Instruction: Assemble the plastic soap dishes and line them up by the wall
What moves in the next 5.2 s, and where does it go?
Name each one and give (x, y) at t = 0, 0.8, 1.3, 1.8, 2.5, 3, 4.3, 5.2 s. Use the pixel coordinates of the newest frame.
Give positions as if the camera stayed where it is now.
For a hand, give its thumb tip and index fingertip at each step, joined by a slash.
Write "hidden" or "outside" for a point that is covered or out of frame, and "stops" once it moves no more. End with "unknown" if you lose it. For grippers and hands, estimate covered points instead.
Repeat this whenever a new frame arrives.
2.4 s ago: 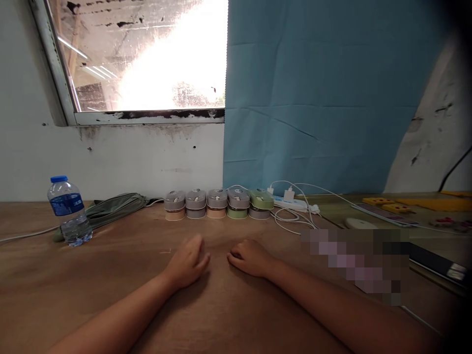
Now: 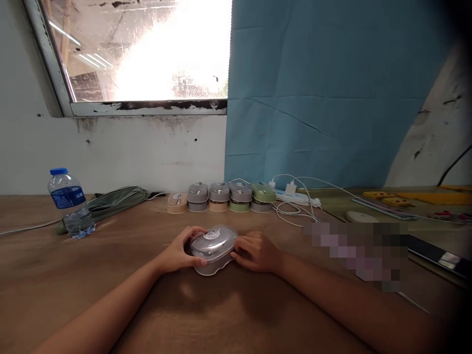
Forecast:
clear plastic soap dish lid: (213, 241) (199, 229) (166, 227) (165, 228) (135, 226) (134, 228) (134, 232) (134, 232)
gray slotted soap dish body: (214, 255) (212, 254) (212, 254) (212, 254) (213, 254) (212, 254) (213, 242) (154, 189)
left hand: (205, 264)/(207, 233) (193, 228)/(199, 232) (150, 216)/(151, 231) (167, 236)/(166, 235) (144, 233)/(141, 234) (143, 234)/(138, 235) (204, 251)/(206, 248) (156, 199)/(153, 194)
right hand: (233, 254)/(239, 255) (233, 261)/(230, 254) (234, 259)/(231, 255) (234, 259)/(232, 254) (235, 258)/(231, 254) (235, 259)/(231, 254) (236, 248)/(231, 246) (237, 252)/(230, 250)

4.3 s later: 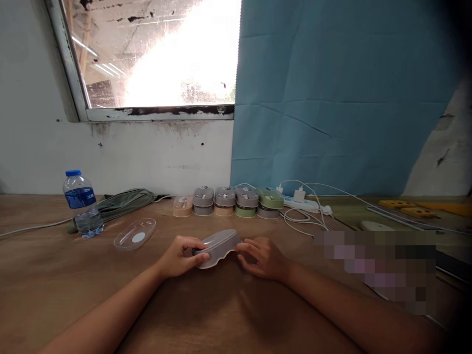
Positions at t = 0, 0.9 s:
gray slotted soap dish body: (218, 247) (161, 192)
left hand: (209, 256)/(212, 253) (163, 201)/(160, 197)

